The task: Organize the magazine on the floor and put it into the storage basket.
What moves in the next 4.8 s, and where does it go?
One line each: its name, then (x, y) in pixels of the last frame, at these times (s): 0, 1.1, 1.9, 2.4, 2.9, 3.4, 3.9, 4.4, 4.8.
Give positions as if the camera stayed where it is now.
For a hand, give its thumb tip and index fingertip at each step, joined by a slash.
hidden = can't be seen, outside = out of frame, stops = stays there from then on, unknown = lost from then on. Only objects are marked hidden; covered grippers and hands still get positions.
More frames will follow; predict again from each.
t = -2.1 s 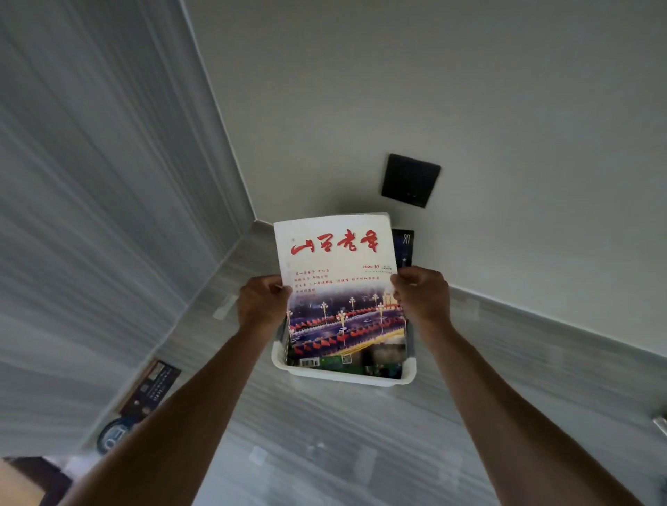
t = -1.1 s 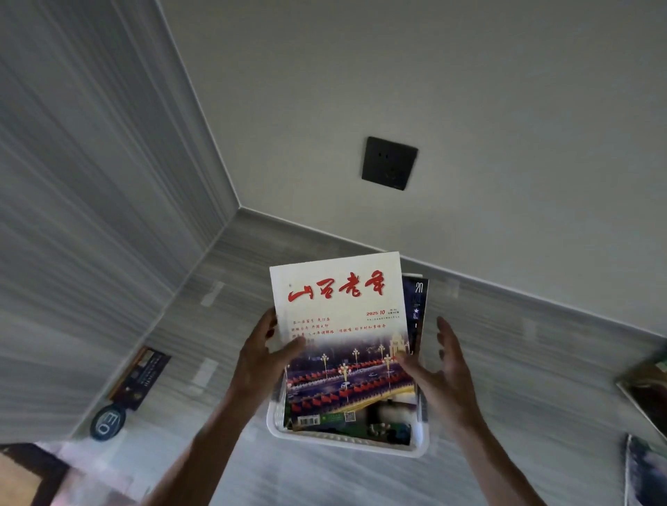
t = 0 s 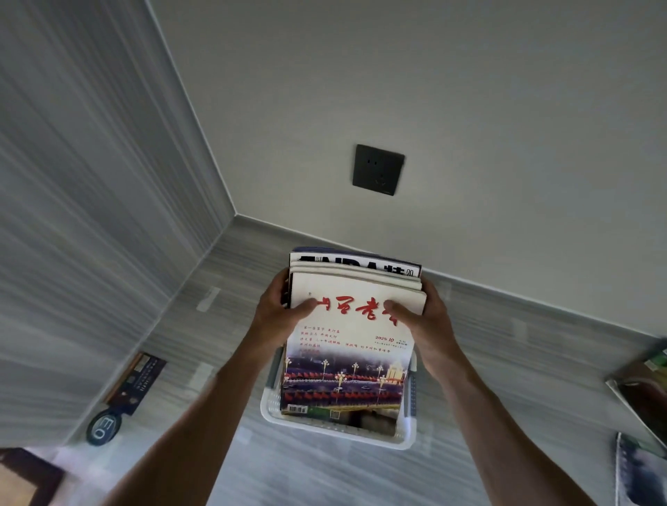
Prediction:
white magazine with night street cover: (347, 346) (295, 321) stops
magazine with woman and pink title: hidden outside outside outside (470, 354) (347, 350) (325, 345) stops
left hand: (320, 307)/(306, 273) outside/(599, 470) outside/(567, 484) (565, 487)/(570, 487) (415, 383)/(411, 386) (298, 375)/(298, 379) (473, 475)/(487, 466) outside (520, 497)/(525, 488)
right hand: (382, 310)/(399, 280) outside outside outside (526, 409)/(524, 405) (399, 370)/(402, 366) outside outside outside

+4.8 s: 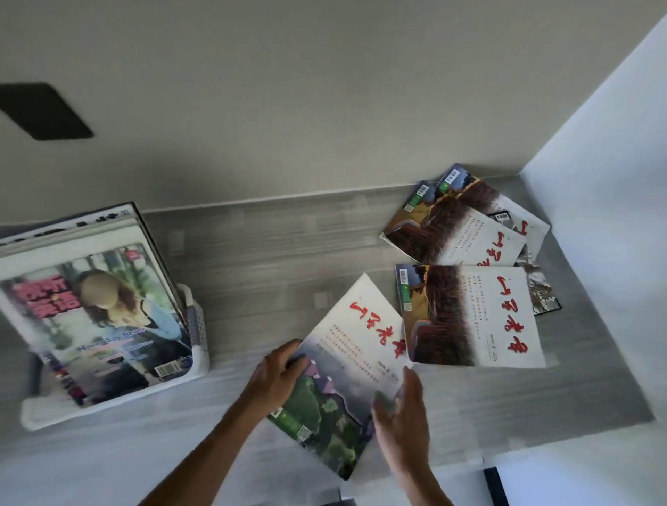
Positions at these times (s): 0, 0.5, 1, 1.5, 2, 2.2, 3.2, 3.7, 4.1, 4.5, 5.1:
white magazine with green landscape cover: (342, 376) (218, 309) (25, 288) outside (44, 330) (56, 327) (92, 316) stops
white magazine with autumn forest cover: (467, 315) (467, 315) (467, 315) (467, 315) (467, 315) (467, 315) (445, 322) (285, 389) (300, 398) (283, 332) (126, 320)
left hand: (304, 357)/(311, 348) (210, 346)/(214, 330) (63, 297)/(78, 285) outside (22, 351)/(30, 341) (22, 353)/(11, 342) (314, 327)/(324, 310) (291, 380)/(269, 337) (259, 370)/(253, 355) (185, 345)/(186, 330) outside
right hand: (368, 394)/(394, 368) (319, 315)/(315, 313) (225, 262)/(228, 263) (134, 286)/(131, 285) (153, 294)/(152, 297) (155, 296)/(158, 300) (403, 360)/(395, 342) (321, 425)/(326, 424) (341, 404)/(349, 390) (299, 348)/(296, 337) (157, 307)/(154, 297)

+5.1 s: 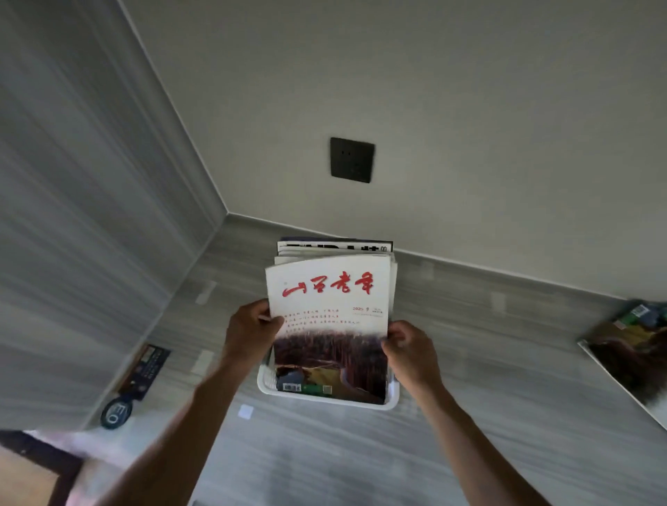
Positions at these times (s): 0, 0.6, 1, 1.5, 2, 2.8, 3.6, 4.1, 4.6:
white plastic storage basket: (327, 400) (327, 400) (327, 400) (327, 400) (317, 384) (308, 385) (328, 376) stops
white magazine with autumn forest cover: (330, 329) (333, 325) (331, 314) (325, 316) stops
white magazine with autumn forest cover: (631, 360) (631, 360) (631, 360) (631, 360) (631, 360) (631, 360) (631, 360) (644, 375) (650, 381)
left hand: (279, 319)/(280, 304) (298, 317)/(292, 279) (308, 310)/(295, 278) (456, 383)/(445, 337) (409, 406)/(410, 368) (386, 391)/(385, 387) (566, 420)/(564, 375) (580, 432)/(578, 401) (561, 427)/(562, 400)
right hand: (387, 336)/(387, 327) (362, 317)/(376, 288) (377, 311)/(387, 284) (547, 416)/(557, 399) (487, 399)/(488, 382) (378, 372)/(387, 342) (635, 438)/(654, 427) outside outside

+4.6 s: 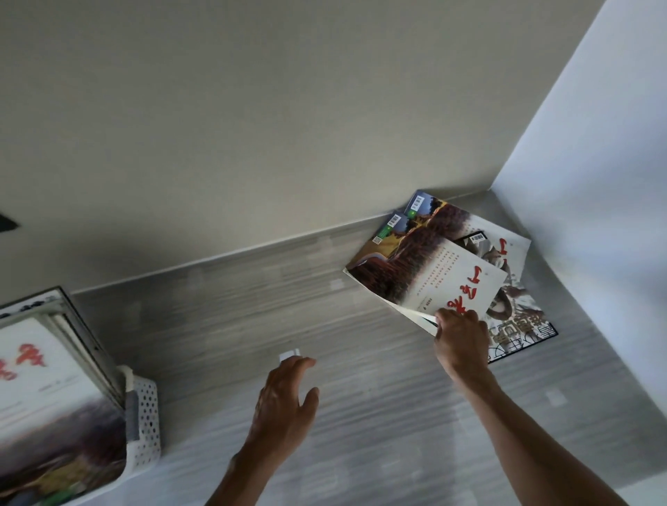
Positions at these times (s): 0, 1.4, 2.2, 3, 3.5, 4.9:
white magazine with autumn forest cover: (427, 273) (286, 382) (86, 388) (67, 409) stops
small black-bordered illustrated magazine: (513, 313) (513, 313) (513, 313) (513, 313) (482, 293) (270, 427)
left hand: (313, 387)/(312, 357) (112, 426)/(126, 425) outside (289, 375)/(283, 331) (330, 379)/(335, 343) (189, 442)/(191, 437)
right hand: (442, 326)/(439, 321) (283, 413)/(279, 405) (66, 389)/(50, 396) (425, 367)/(443, 348) (483, 353)/(486, 340) (305, 429)/(300, 425)

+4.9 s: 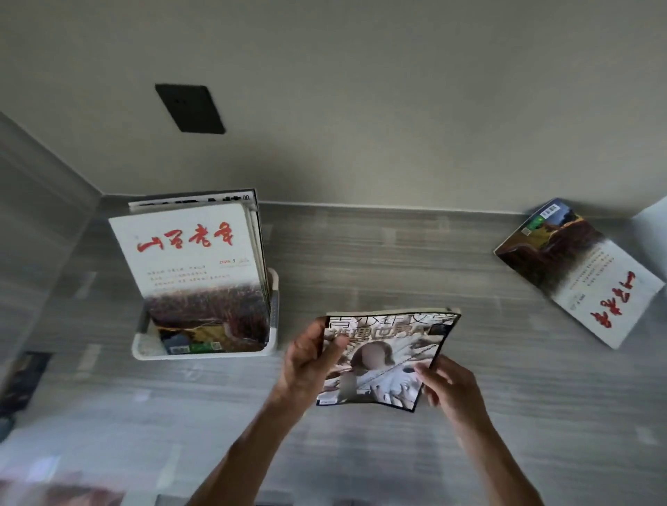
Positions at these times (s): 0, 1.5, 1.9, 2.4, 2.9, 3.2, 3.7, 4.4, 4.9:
white magazine with autumn forest cover: (578, 271) (578, 271) (578, 271) (574, 270) (575, 269) (563, 299) (459, 455) (382, 356) (181, 266)
small black-bordered illustrated magazine: (380, 358) (209, 306) stops
left hand: (348, 339)/(347, 337) (321, 326)/(318, 289) (498, 349)/(495, 313) (581, 328)/(580, 296) (561, 336)/(568, 308) (544, 333)/(549, 311) (463, 403)/(446, 358) (341, 353)/(341, 351) (82, 265)/(79, 253)
right hand: (413, 369)/(413, 364) (381, 344)/(380, 337) (549, 375)/(547, 368) (605, 344)/(622, 319) (621, 332)/(614, 322) (573, 373)/(574, 357) (530, 502)/(530, 483) (436, 361)/(432, 354) (227, 258)/(224, 249)

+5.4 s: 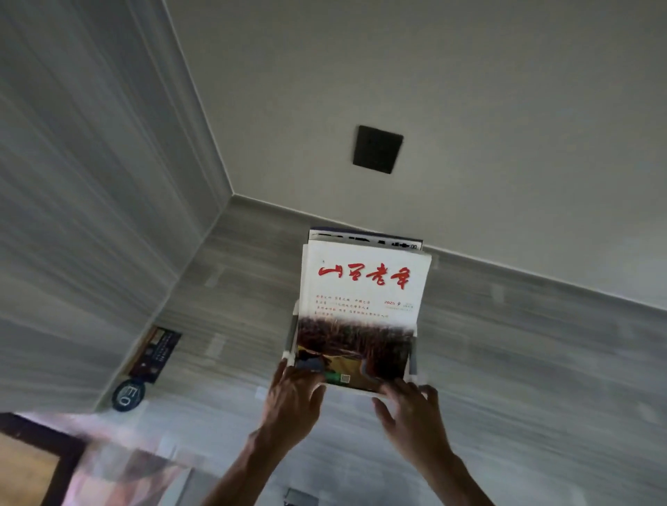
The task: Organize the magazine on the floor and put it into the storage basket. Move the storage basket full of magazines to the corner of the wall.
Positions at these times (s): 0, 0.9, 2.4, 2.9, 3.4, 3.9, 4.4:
white plastic storage basket: (351, 388) (356, 387) (290, 374) (122, 352) (158, 353) stops
stack of assorted magazines: (366, 239) (369, 305) (286, 289) (62, 264) (13, 296) (20, 295) (12, 293)
white magazine with autumn forest cover: (357, 315) (365, 346) (297, 326) (93, 310) (60, 324) (82, 326) (83, 323)
left hand: (323, 383)/(325, 384) (337, 349)/(320, 285) (259, 338)/(243, 291) (66, 318)/(34, 287) (46, 378)/outside (89, 374)/(74, 378) (101, 372)/(80, 370)
right hand: (372, 410)/(373, 393) (394, 355)/(410, 316) (309, 386)/(307, 377) (187, 345)/(180, 339) (181, 335)/(186, 337) (138, 291)/(125, 270) (116, 291)/(130, 264)

